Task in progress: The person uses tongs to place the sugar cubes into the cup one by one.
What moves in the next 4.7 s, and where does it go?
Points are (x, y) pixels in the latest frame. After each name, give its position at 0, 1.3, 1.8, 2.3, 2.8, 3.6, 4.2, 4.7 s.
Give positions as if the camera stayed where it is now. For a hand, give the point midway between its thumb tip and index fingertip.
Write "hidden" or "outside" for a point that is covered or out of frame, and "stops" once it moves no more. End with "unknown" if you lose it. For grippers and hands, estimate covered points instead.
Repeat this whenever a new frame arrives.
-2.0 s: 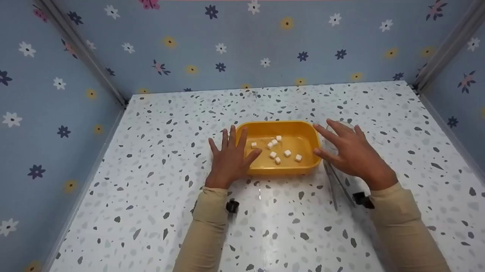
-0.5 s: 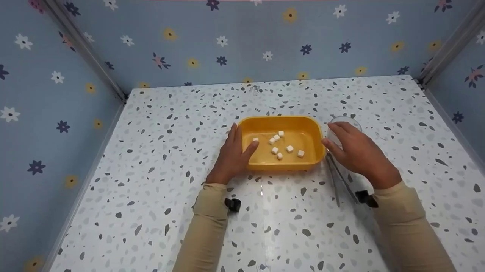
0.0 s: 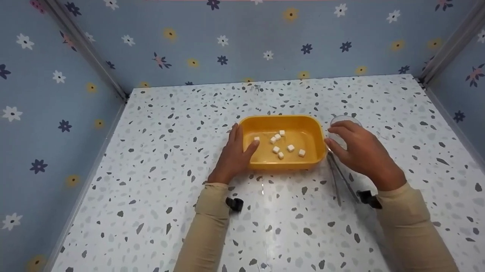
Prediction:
metal tongs: (338, 176) (338, 176) (338, 176) (337, 178) (338, 179) (340, 167) (341, 149) (339, 138)
right hand: (320, 134) (326, 160) (328, 170) (327, 173) (328, 172) (332, 164) (336, 144) (336, 132)

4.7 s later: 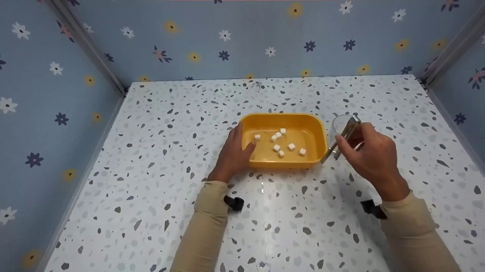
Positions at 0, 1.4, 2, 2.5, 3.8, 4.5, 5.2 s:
metal tongs: (342, 138) (329, 120) (323, 124) (317, 129) (311, 141) stops
right hand: (339, 132) (327, 115) (321, 118) (315, 124) (305, 135) stops

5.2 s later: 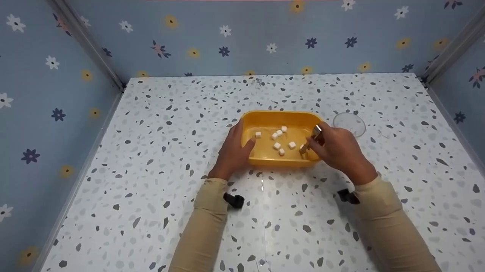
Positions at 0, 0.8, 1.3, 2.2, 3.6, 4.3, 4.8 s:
metal tongs: (311, 139) (316, 134) (318, 132) (322, 129) (328, 126) (334, 124) (341, 120)
white sugar cube: (302, 147) (304, 141) (304, 138) (307, 136) (311, 131) (315, 127) (322, 123)
right hand: (305, 135) (310, 130) (312, 128) (317, 126) (324, 123) (329, 118) (338, 114)

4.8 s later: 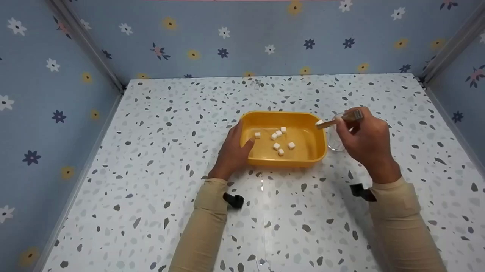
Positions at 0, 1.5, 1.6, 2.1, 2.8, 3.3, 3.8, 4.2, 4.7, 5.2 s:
metal tongs: (339, 120) (360, 114) (361, 113) (363, 113) (363, 114) (362, 115) (359, 117) (358, 118) (356, 119) (354, 121)
white sugar cube: (320, 123) (338, 116) (338, 116) (341, 117) (341, 120) (341, 121) (340, 123) (340, 125) (339, 127) hidden
right hand: (336, 114) (358, 108) (360, 107) (362, 107) (361, 107) (360, 108) (358, 111) (355, 112) (354, 113) (350, 116)

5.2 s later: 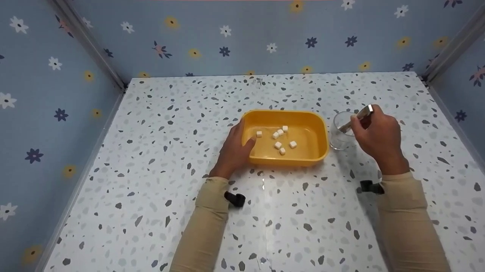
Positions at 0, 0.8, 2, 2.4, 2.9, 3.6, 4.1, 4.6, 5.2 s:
metal tongs: (356, 119) (357, 120) (361, 115) (353, 117) (348, 118) (333, 125) (327, 127) (318, 132) (311, 137)
right hand: (352, 115) (352, 115) (360, 109) (351, 111) (345, 112) (332, 119) (324, 121) (316, 126) (308, 131)

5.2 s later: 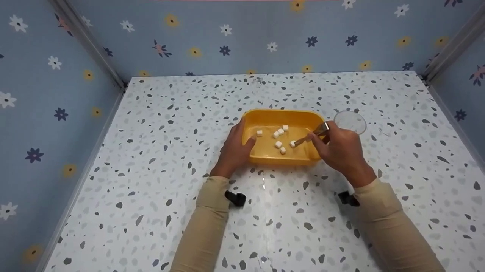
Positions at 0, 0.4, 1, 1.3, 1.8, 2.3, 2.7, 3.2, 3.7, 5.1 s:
metal tongs: (311, 136) (309, 138) (305, 140) (305, 140) (304, 140) (305, 141) (303, 143) (303, 143) (304, 142) (308, 138)
right hand: (308, 130) (304, 134) (298, 138) (297, 137) (298, 137) (298, 138) (295, 139) (297, 141) (297, 140) (303, 135)

